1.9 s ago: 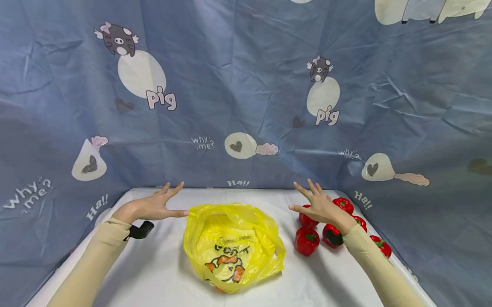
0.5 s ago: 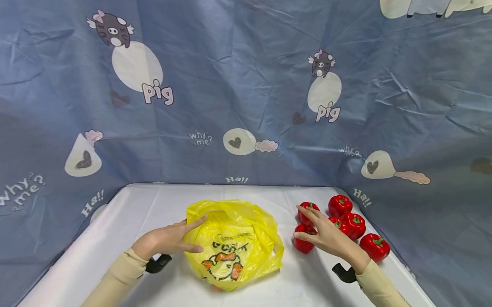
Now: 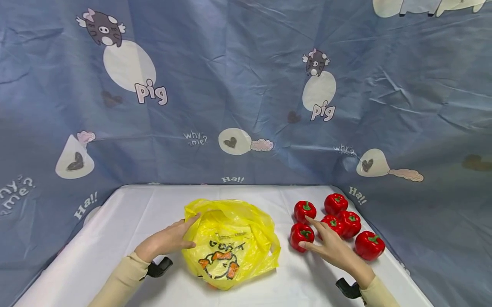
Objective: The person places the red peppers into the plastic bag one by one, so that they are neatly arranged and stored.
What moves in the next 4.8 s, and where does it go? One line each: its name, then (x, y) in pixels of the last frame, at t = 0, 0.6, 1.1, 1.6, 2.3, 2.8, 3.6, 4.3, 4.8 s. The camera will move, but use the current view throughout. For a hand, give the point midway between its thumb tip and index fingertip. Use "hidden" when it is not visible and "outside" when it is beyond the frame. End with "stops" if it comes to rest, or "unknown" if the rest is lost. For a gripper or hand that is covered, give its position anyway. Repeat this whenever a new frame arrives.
left hand: (194, 230) (183, 226) stops

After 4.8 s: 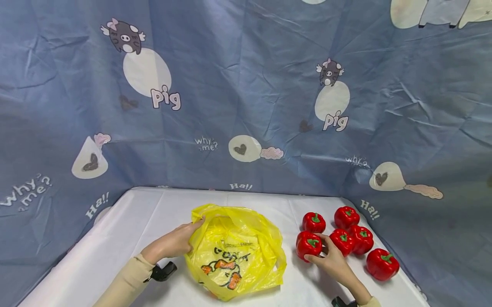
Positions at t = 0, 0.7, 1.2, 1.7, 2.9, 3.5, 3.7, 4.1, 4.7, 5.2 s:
red bell pepper: (309, 246) (303, 242) (296, 238) (284, 233) (251, 228) (230, 227) (227, 230) (223, 233) stops
right hand: (305, 244) (298, 240) (291, 236) (280, 232) (246, 226) (226, 226) (222, 228) (218, 231) stops

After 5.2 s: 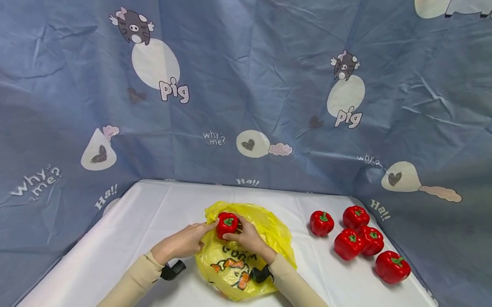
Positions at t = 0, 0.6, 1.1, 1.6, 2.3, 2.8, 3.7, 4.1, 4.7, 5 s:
right hand: (223, 224) (223, 225) (223, 225) (223, 226) (234, 229) (262, 233) (298, 228) (320, 224) (341, 221) (344, 222)

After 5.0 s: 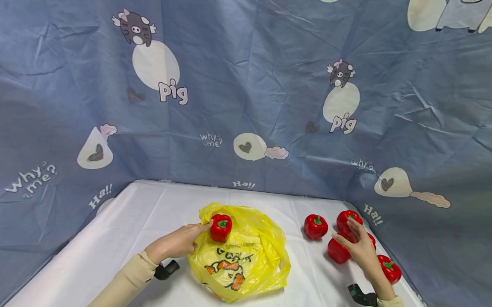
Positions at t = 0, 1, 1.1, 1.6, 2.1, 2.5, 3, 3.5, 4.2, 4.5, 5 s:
red bell pepper: (339, 249) (339, 249) (339, 249) (342, 248) (343, 249) (339, 247) (336, 245) (337, 246) (331, 243) (324, 240) (322, 234)
red bell pepper: (371, 240) (371, 240) (371, 240) (371, 240) (371, 240) (371, 242) (386, 243) stops
right hand: (337, 225) (340, 229) (340, 229) (341, 234) (339, 239) (334, 239) (332, 241) (332, 243) (327, 239) (320, 236) (318, 230)

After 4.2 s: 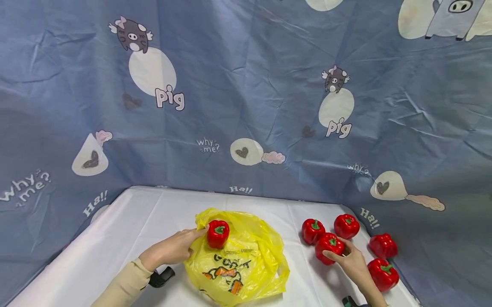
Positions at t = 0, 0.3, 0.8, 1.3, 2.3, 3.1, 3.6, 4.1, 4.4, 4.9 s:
red bell pepper: (329, 248) (321, 245) (319, 239) (319, 233) (293, 223) (271, 222) (253, 231) (238, 242) (232, 247) (223, 255)
right hand: (325, 243) (318, 240) (316, 235) (317, 229) (288, 220) (266, 222) (248, 229) (234, 241) (228, 245) (219, 254)

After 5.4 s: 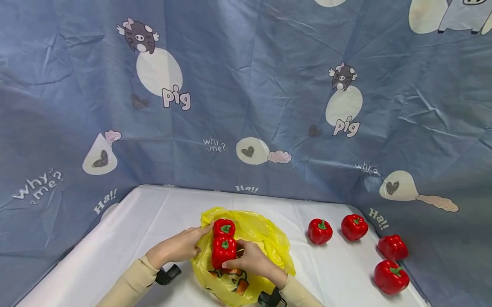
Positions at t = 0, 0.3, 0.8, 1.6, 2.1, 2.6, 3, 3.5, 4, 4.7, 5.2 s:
right hand: (220, 256) (218, 255) (217, 254) (231, 251) (242, 248) (254, 244) (266, 238) (280, 230) (295, 224) (319, 215) (324, 216)

